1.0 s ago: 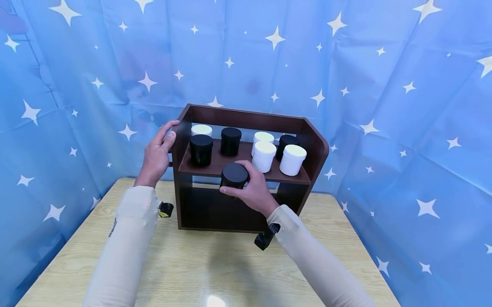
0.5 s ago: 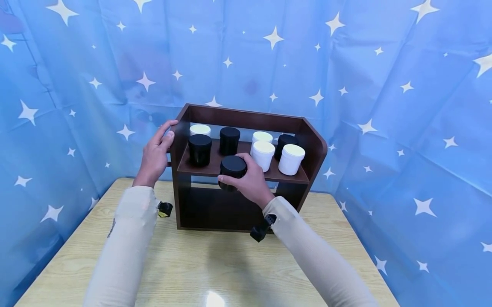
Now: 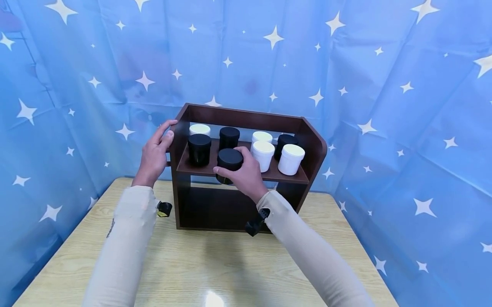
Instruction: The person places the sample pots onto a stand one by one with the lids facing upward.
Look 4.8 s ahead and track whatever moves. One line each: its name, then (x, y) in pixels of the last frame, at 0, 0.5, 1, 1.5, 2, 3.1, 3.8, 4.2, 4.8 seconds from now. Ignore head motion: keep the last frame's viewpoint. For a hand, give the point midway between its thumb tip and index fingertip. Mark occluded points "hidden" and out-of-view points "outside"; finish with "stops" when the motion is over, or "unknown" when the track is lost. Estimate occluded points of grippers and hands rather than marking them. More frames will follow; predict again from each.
black sample pot: (229, 165) (227, 161) (228, 158) (228, 156) (228, 154) stops
right hand: (230, 159) (229, 156) (231, 153) (232, 150) (232, 149) (232, 148) (234, 137) (237, 141) (251, 176)

